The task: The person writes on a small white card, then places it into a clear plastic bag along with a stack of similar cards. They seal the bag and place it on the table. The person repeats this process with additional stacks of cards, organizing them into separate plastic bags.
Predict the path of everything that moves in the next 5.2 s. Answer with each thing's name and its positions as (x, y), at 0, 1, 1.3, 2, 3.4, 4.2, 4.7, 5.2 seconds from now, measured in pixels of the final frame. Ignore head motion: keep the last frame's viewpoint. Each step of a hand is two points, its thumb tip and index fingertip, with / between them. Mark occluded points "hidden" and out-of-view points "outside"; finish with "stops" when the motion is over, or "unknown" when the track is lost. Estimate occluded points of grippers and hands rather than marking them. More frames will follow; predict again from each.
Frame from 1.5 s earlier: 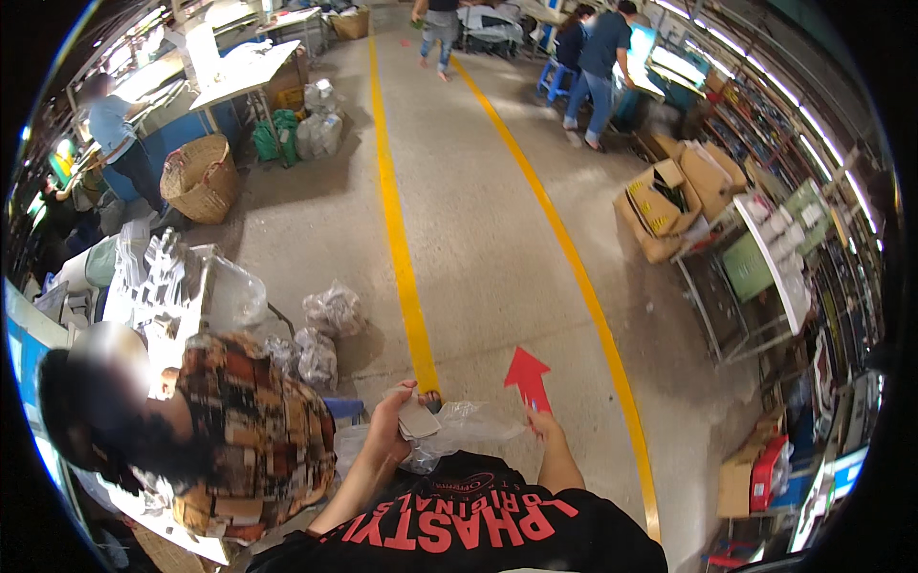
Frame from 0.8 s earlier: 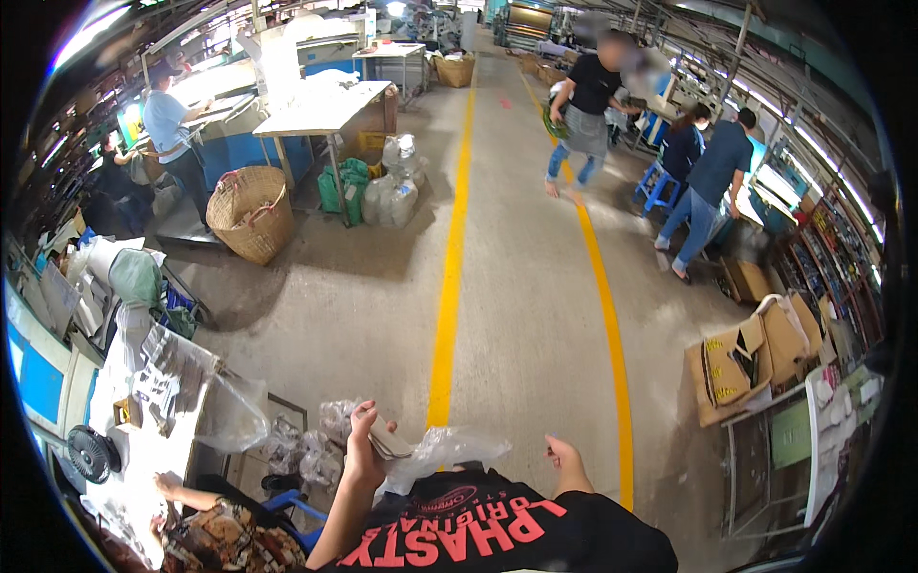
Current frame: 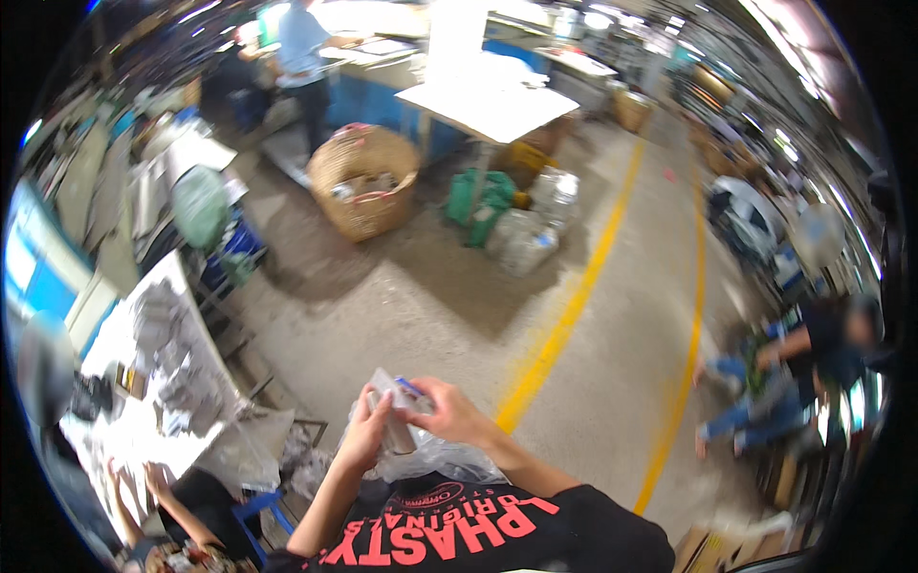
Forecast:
clear plastic bag: (438, 458) (325, 308) (270, 302) (228, 309) (200, 262) (228, 253) (238, 246) (250, 267)
white card with writing: (390, 390) (262, 336) (216, 328) (200, 363) (191, 306) (188, 296) (187, 277) (194, 275)
small pad of white cards: (399, 433) (287, 343) (238, 336) (220, 354) (207, 286) (208, 289) (206, 278) (207, 286)
blue pen: (412, 388) hidden hidden hidden hidden (318, 228) hidden hidden
left hand: (383, 394)/(384, 384) (256, 344)/(260, 340) (210, 338)/(212, 336) (193, 367)/(197, 393) (195, 310)/(195, 318) (181, 297)/(180, 314) (179, 277)/(177, 295) (192, 281)/(184, 284)
right hand: (399, 413)/(405, 389) (398, 327)/(399, 327) (377, 324)/(376, 326) (290, 266)/(292, 281) (279, 255)/(281, 260) (305, 250)/(305, 255) (327, 275)/(331, 278) (325, 264)/(319, 273)

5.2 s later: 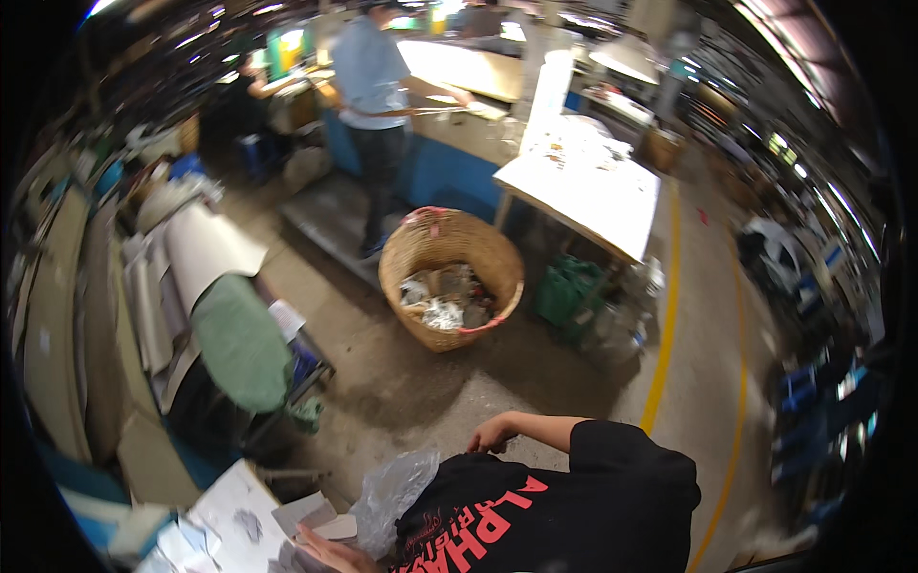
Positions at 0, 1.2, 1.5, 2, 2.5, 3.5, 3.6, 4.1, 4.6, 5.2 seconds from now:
clear plastic bag: (393, 491) (389, 485) (366, 500) (360, 527) (359, 545) (345, 554) (346, 551) (380, 561) (374, 566) (378, 557)
white card with writing: (304, 513) (292, 505) (315, 541) outside outside outside outside outside outside outside
small pad of white cards: (337, 529) (326, 523) (355, 548) (373, 568) outside outside outside outside hidden hidden
left hand: (314, 532)/(292, 523) (290, 525)/(282, 516) (316, 561)/(306, 554) outside outside outside outside outside outside outside
right hand: (484, 459)/(473, 465) (467, 452)/(467, 451) (431, 436)/(433, 431) (399, 435)/(402, 430) (375, 443)/(370, 436) outside outside (383, 567)/outside (362, 438)/(360, 439) (384, 422)/(385, 433)

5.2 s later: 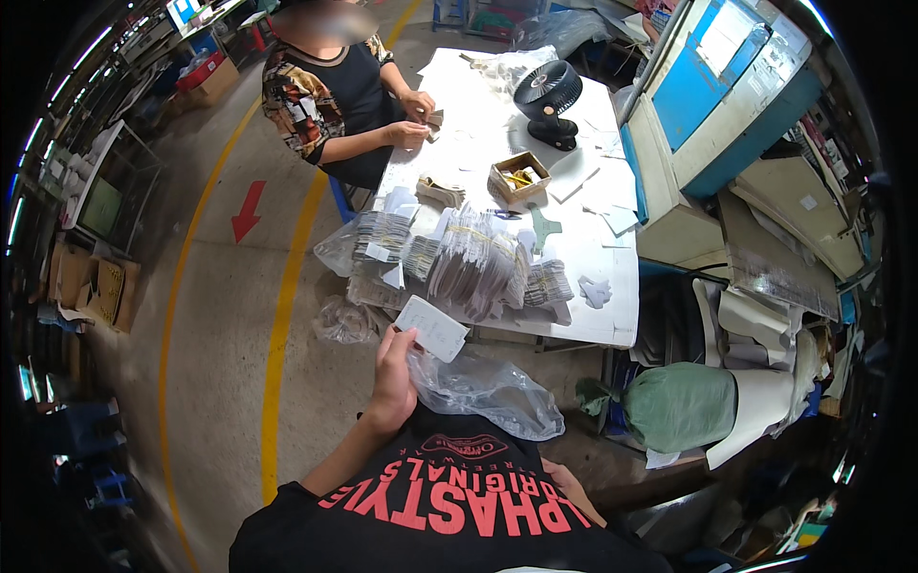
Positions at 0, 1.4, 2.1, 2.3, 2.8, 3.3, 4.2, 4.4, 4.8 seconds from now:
clear plastic bag: (488, 393) (398, 336) (401, 319) (416, 321) (449, 331) (463, 340) (457, 364) (477, 351) (465, 348)
white card with writing: (432, 328) (339, 284) (369, 268) (378, 272) (384, 286) (388, 310) (419, 313) (471, 285) (587, 285)
left hand: (408, 332)/(414, 322) (320, 288)/(326, 278) (348, 272)/(353, 264) (358, 276)/(361, 266) (365, 293)/(367, 283) (370, 322)/(369, 308) (396, 323)/(392, 323) (439, 334)/(420, 324) (413, 383)/(403, 362)
right hand: (536, 463)/(528, 452) (490, 414)/(482, 403) (510, 402)/(507, 401) (509, 393)/(513, 391) (529, 386)/(530, 383) (555, 384)/(556, 379) (461, 324)/(454, 301) (514, 284)/(512, 284) (596, 259)/(594, 262)

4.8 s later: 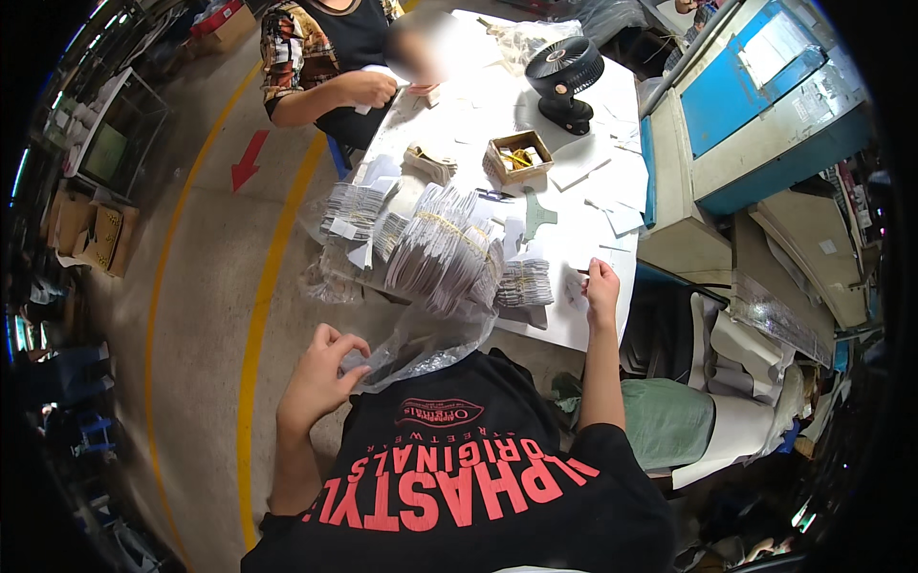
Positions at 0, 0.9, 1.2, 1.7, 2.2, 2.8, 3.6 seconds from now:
clear plastic bag: (426, 341) (428, 337) (457, 342) (433, 351) (332, 343) (304, 335) (323, 358)
large banded stack of gray cutouts: (445, 249) (437, 247) (466, 251) (542, 255) (426, 319) (424, 299) (366, 330)
left hand: (367, 371)/(359, 347) (397, 293)/(380, 256) (442, 316)/(425, 256) (358, 383)/(380, 375) (317, 370)/(300, 304) (290, 378)/(235, 313) (290, 385)/(306, 327)
right hand: (591, 258)/(588, 260) (447, 288)/(484, 214) (488, 282)/(503, 221) (529, 297)/(496, 241) (475, 315)/(435, 275) (499, 309)/(450, 268) (403, 328)/(375, 306)

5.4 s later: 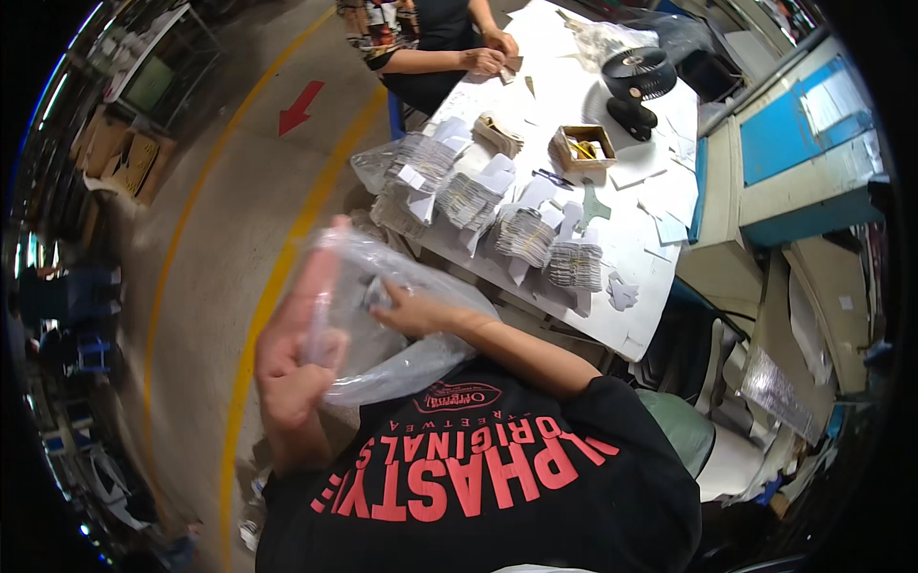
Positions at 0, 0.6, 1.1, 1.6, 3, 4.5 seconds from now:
clear plastic bag: (394, 318) (359, 300) (333, 311) (491, 380) (723, 315) (698, 329)
large banded stack of gray cutouts: (380, 298) (371, 294) (361, 301) (539, 352) hidden hidden
banded stack of gray cutouts: (575, 265) (575, 262) (588, 276) (634, 288) (723, 268) (712, 273)
left hand: (334, 393)/(341, 259) (255, 350)/(234, 224) (226, 351)/(219, 227) (393, 517)/(207, 222) (718, 339)/(727, 195) (660, 345)/(716, 245)
right hand: (371, 308)/(363, 294) (581, 251)/(588, 236) (608, 281)/(598, 262) (682, 321)/(664, 293) (756, 349)/(745, 287) (755, 343)/(734, 276)

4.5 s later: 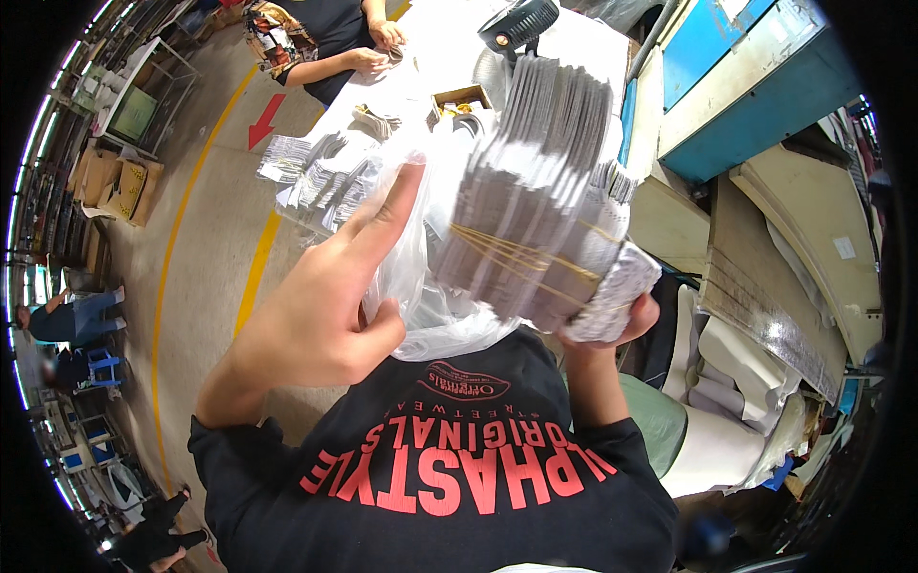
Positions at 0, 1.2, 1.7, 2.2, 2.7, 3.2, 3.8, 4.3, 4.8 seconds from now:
clear plastic bag: (430, 272) (416, 254) (398, 248) (398, 239) (475, 204) (489, 235) (488, 276) (498, 279) (503, 283)
banded stack of gray cutouts: (542, 208) (415, 268) (409, 273) (387, 250) (464, 218) (473, 264) (479, 281) (480, 278) (478, 273)
left hand: (373, 293)/(413, 154) (343, 300)/(384, 200) (332, 279)/(352, 176) (296, 221)/(298, 112) (324, 231)/(339, 85) (373, 329)/(404, 200) (401, 317)/(423, 213) (386, 286)/(429, 242) (435, 274)/(455, 269)
right hand: (648, 304)/(602, 210) (410, 276)/(447, 233) (429, 315)/(444, 275) (510, 346)/(512, 340) (640, 285)/(641, 278) (505, 292)/(483, 257) (483, 314)/(494, 253) (497, 277)/(491, 271) (496, 283)/(496, 271)

